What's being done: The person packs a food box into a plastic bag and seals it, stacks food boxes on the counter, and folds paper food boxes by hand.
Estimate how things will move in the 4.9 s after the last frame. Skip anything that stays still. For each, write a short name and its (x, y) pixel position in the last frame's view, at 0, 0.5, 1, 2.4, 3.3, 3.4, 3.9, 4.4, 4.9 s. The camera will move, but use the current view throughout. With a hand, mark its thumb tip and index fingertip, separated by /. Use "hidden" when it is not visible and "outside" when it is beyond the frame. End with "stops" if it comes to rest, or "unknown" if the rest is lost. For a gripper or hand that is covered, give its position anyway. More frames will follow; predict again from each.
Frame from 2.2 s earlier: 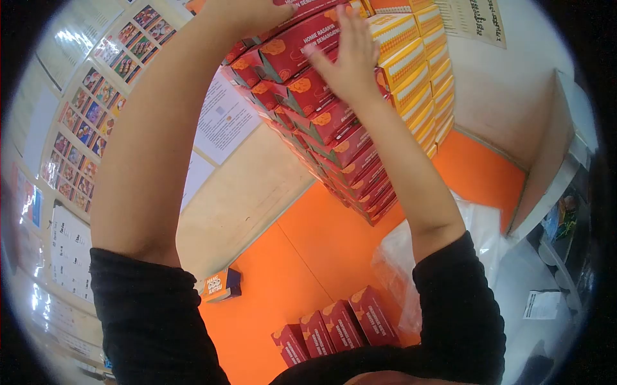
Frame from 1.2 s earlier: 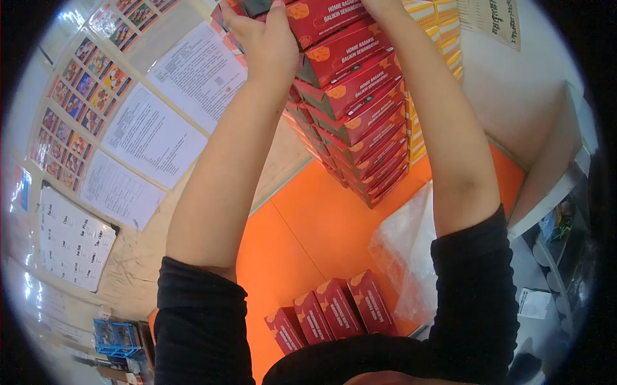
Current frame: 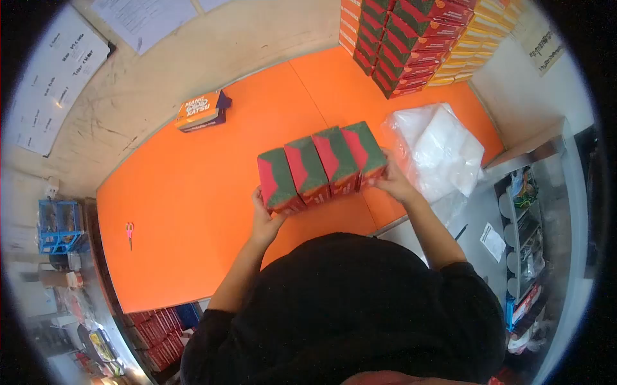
stack of four red food boxes: (321, 167) (320, 174) (318, 61) (328, 28) stops
left hand: (287, 209)/(265, 183) (274, 180)/(268, 178) (315, 43)/(300, 33) (305, 28)/(315, 29) (271, 252)/(261, 234) (273, 256)/(266, 236) (340, 288)/(336, 280) unknown
right hand: (371, 177)/(377, 149) (352, 164)/(359, 163) (343, 88)/(339, 88) (319, 57)/(341, 50) (338, 215)/(337, 211) (351, 246)/(350, 239) outside/(394, 384) outside (493, 384)/outside

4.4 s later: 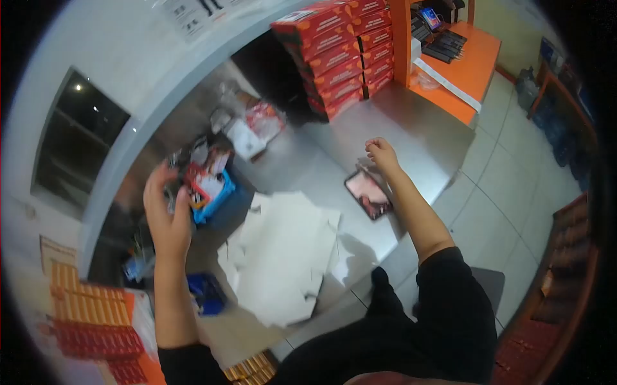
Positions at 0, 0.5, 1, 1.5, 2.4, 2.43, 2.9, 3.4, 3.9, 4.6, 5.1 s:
stack of six red food boxes: (325, 60) (320, 61) (350, 81) (184, 256) outside outside outside outside outside (94, 378) (91, 376)
left hand: (183, 191)/(169, 168) (326, 6)/(315, 13) (334, 29)/(317, 29) unknown
right hand: (366, 143)/(366, 142) (343, 97)/(357, 98) (344, 123)/(352, 111) (224, 288)/(215, 259) outside outside outside outside outside (111, 376)/(111, 373) outside

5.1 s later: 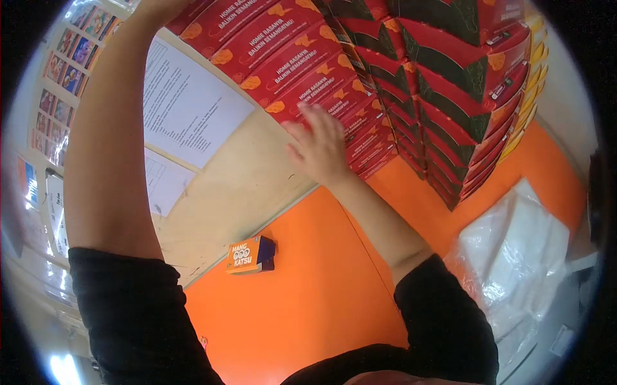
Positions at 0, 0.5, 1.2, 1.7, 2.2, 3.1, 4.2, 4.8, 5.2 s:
stack of six red food boxes: (275, 48) (283, 42) (290, 50) (287, 51) stops
right hand: (291, 142)/(289, 123) (300, 134)/(283, 117) (297, 150)/(284, 122) (295, 160)/(293, 142) (330, 197)/(331, 198) unknown

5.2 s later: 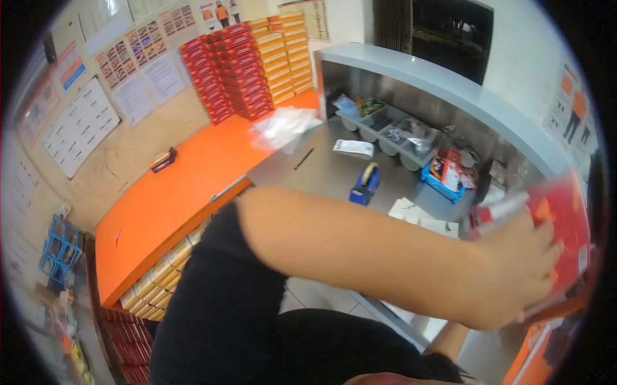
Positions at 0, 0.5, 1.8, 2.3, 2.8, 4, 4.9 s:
stack of six red food boxes: (545, 241) (195, 161) (153, 152) (156, 139) (187, 89) (206, 80) hidden
left hand: (517, 319)/(544, 279) (145, 208)/(140, 171) (163, 215)/(161, 210) (165, 196)/(168, 200) (175, 92)/(177, 94) (198, 80)/(196, 74) (226, 299)/(231, 306)
right hand: (458, 277)/(466, 268) (269, 175)/(276, 155) (211, 171)/(213, 164) (204, 161)/(218, 152) (217, 121)/(224, 122) (212, 118)/(225, 110) (194, 86)/(199, 79)

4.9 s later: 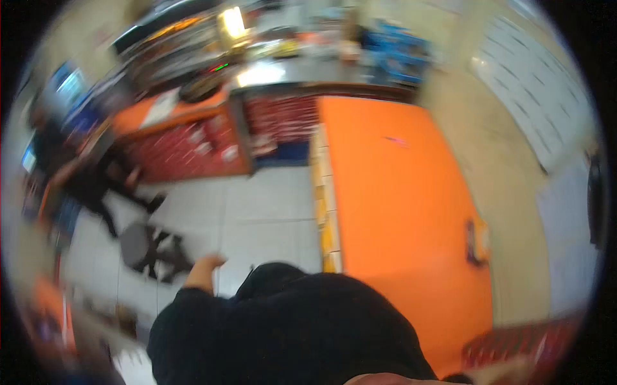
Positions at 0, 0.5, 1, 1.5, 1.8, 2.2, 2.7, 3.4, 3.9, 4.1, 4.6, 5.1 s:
foldable red and green paper food box: hidden (137, 373) (137, 373) (137, 373) (137, 373) (137, 373) (137, 373) (141, 379) (138, 376) (130, 376) outside outside
left hand: (224, 262)/(221, 260) (199, 273)/(195, 272) (177, 238)/(177, 240) (173, 279)/(174, 280) (197, 254)/(200, 258) (214, 193)/(216, 197) (161, 234)/(164, 235) (122, 355)/(127, 364) (126, 370)/(130, 372) (127, 369)/(129, 371) outside outside
right hand: (534, 342)/(537, 352) (460, 273)/(473, 273) (290, 190)/(294, 176) (269, 200)/(275, 200) (260, 161)/(263, 163) (269, 154)/(268, 155) (199, 194)/(202, 196) (148, 257)/(149, 257) (103, 349)/(106, 353) (109, 363)/(111, 366) outside unknown

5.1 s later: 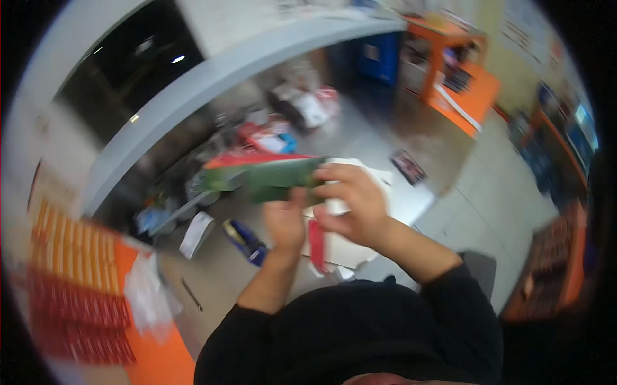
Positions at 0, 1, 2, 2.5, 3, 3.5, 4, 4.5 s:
foldable red and green paper food box: (284, 183) (285, 219) (320, 237) (333, 206) (350, 223) (320, 230) (303, 224) (319, 238)
left hand: (303, 190)/(294, 176) (311, 217)/(312, 206) (344, 217)/(342, 211) (342, 216)/(343, 206) (309, 195)/(340, 191) (338, 220)/(336, 206) (346, 220)/(342, 208) (349, 234)/(343, 228)
right hand: (317, 206)/(320, 187) (334, 231)/(328, 229) (341, 215)/(342, 209) (362, 208)/(359, 192) (367, 228)/(351, 225) (365, 233)/(363, 225) (337, 229)/(345, 206) (352, 226)/(346, 219)

